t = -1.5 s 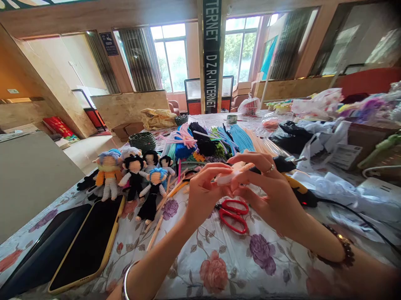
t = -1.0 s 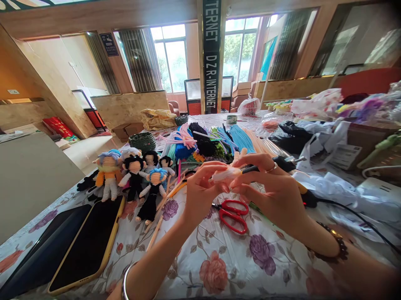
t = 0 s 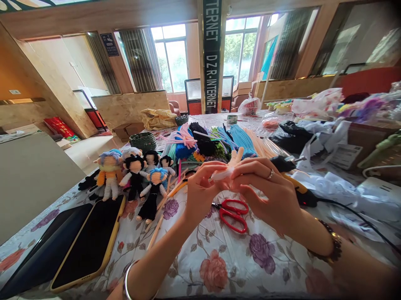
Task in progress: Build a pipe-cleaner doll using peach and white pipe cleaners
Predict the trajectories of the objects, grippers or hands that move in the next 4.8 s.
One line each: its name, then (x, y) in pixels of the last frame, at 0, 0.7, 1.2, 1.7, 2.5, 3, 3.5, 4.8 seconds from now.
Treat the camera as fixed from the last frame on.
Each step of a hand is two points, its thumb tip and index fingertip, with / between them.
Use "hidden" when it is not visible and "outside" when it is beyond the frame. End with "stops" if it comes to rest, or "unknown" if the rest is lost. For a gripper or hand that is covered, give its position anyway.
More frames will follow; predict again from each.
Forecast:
peach pipe-cleaner doll: (228, 171) (227, 170) (227, 170) (219, 163) (207, 165) (215, 167) (211, 167) (221, 177)
left hand: (232, 182)/(226, 169) (233, 184)/(226, 171) (234, 185)/(227, 171) (201, 160)/(205, 154) (212, 163)/(204, 152) (224, 174)/(212, 156) (218, 170)/(209, 157) (223, 181)/(228, 172)
right hand: (238, 180)/(232, 191) (233, 180)/(232, 186) (233, 179)/(234, 186) (242, 169)/(243, 185) (233, 173)/(230, 180) (231, 175)/(236, 188) (232, 174)/(233, 184) (231, 183)/(227, 170)

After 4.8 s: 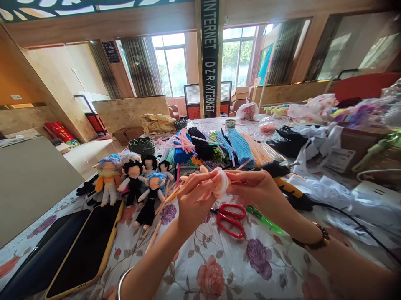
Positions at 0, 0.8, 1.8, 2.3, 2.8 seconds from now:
peach pipe-cleaner doll: (217, 182) (226, 181) (225, 187) (220, 194) (214, 183)
left hand: (219, 187)/(224, 178) (228, 185)/(226, 181) (216, 178)/(213, 183) (196, 166)/(189, 157) (202, 168)/(212, 166)
right hand: (226, 188)/(223, 175) (225, 179)/(224, 165) (221, 185)/(221, 170) (225, 179)/(217, 170) (214, 174)/(211, 162)

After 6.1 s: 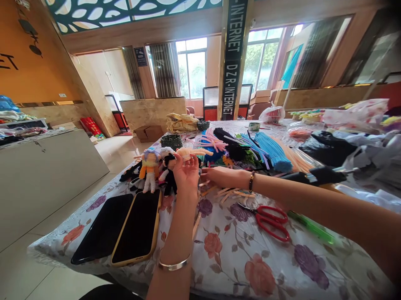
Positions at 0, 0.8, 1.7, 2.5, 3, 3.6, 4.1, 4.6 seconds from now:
peach pipe-cleaner doll: (190, 153) (190, 153) (191, 154) (201, 149) (208, 150) (209, 149) (224, 151) (236, 156)
short peach pipe-cleaner piece: hidden (218, 162) (204, 191) (216, 194) (228, 182) (229, 183) (247, 172) (253, 176)
left hand: (178, 153)/(179, 154) (176, 153)/(179, 155) (178, 153)/(179, 154) (186, 150)/(188, 148) (196, 147)/(196, 144) (217, 153)/(224, 155) (243, 170)/(241, 167) (252, 174)/(252, 174)
right hand: (211, 184)/(204, 185) (210, 169)/(212, 174) (211, 194)/(208, 188) (227, 180)/(217, 178) (235, 166)/(230, 167) (236, 171)/(235, 176) (249, 174)/(250, 182) (253, 180)/(256, 188)

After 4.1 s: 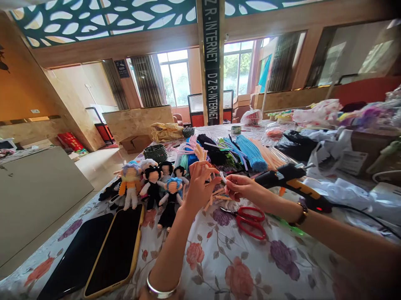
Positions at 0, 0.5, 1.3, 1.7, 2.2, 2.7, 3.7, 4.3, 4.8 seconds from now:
peach pipe-cleaner doll: (201, 160) (213, 164) (213, 165) (219, 166) (222, 167) (221, 171) (232, 177) (229, 181) (236, 186)
short peach pipe-cleaner piece: (223, 178) (229, 182) (228, 183) (232, 183) (234, 185) (236, 188) (240, 184) (240, 180) (239, 186)
left hand: (220, 177)/(219, 174) (228, 180)/(229, 180) (228, 181)/(228, 181) (232, 183)/(232, 185) (233, 184)/(233, 186) (227, 180)/(225, 165) (234, 180)/(228, 164) (223, 173)/(221, 171) (241, 190)/(231, 170)
right hand: (224, 181)/(227, 188) (230, 186)/(234, 193) (233, 193)/(227, 185) (235, 189)/(232, 181) (239, 190)/(234, 187) (242, 188)/(238, 189) (246, 183)/(243, 188) (245, 182)/(241, 183) (246, 188)/(243, 191)

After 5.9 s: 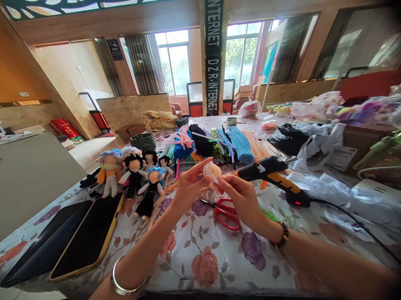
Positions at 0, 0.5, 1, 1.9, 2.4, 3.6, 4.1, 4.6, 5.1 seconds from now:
peach pipe-cleaner doll: (212, 178) (213, 176) (220, 184) (227, 199) (227, 204) hidden hidden hidden (225, 209)
bundle of white pipe cleaners: hidden hidden hidden hidden hidden (156, 147) (156, 147) (166, 132) (170, 117)
left hand: (212, 175)/(211, 158) (210, 167)/(212, 158) (208, 165)/(211, 164) (209, 167)/(216, 175) (222, 194)/(214, 180) unknown
right hand: (219, 180)/(218, 188) (216, 179)/(216, 185) (215, 179)/(219, 175) (214, 180)/(211, 180) (213, 175)/(212, 179) (159, 161)/(156, 157) (162, 162)/(161, 158) (162, 152)/(162, 146) (166, 122)/(168, 123)

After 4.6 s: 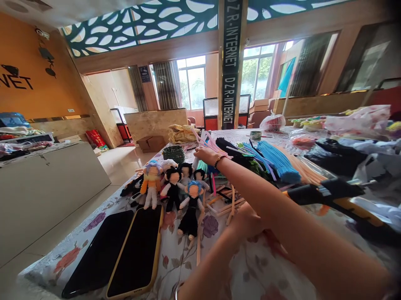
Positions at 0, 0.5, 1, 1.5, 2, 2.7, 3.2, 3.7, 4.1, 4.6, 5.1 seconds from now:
peach pipe-cleaner doll: hidden (287, 233) (292, 235) (293, 236) (295, 234) (287, 210) (249, 182) (235, 176) (254, 173) (251, 181) (257, 180)
bundle of white pipe cleaners: (202, 143) (208, 130) (224, 111) (226, 149) stops
single white pipe cleaner: hidden hidden hidden hidden hidden hidden hidden (245, 183) (263, 179) (258, 185) (279, 203)
left hand: (274, 222)/(265, 222) (285, 226)/(269, 209) (285, 225)/(269, 209) (287, 223)/(270, 208) (289, 221)/(274, 207) (275, 200)/(259, 187) (242, 186)/(230, 182) (234, 182)/(227, 185) (237, 181)/(234, 178) (241, 185)/(235, 180) (244, 186)/(235, 181)
right hand: (196, 162)/(195, 157) (204, 134)/(204, 135) (224, 110)/(215, 106) (231, 146)/(221, 144) (229, 150)/(232, 152) (231, 148)/(234, 149) (260, 148)/(249, 141) (294, 228)/(271, 216) (296, 229)/(278, 217) (310, 243)/(291, 230) (303, 244)/(284, 230)

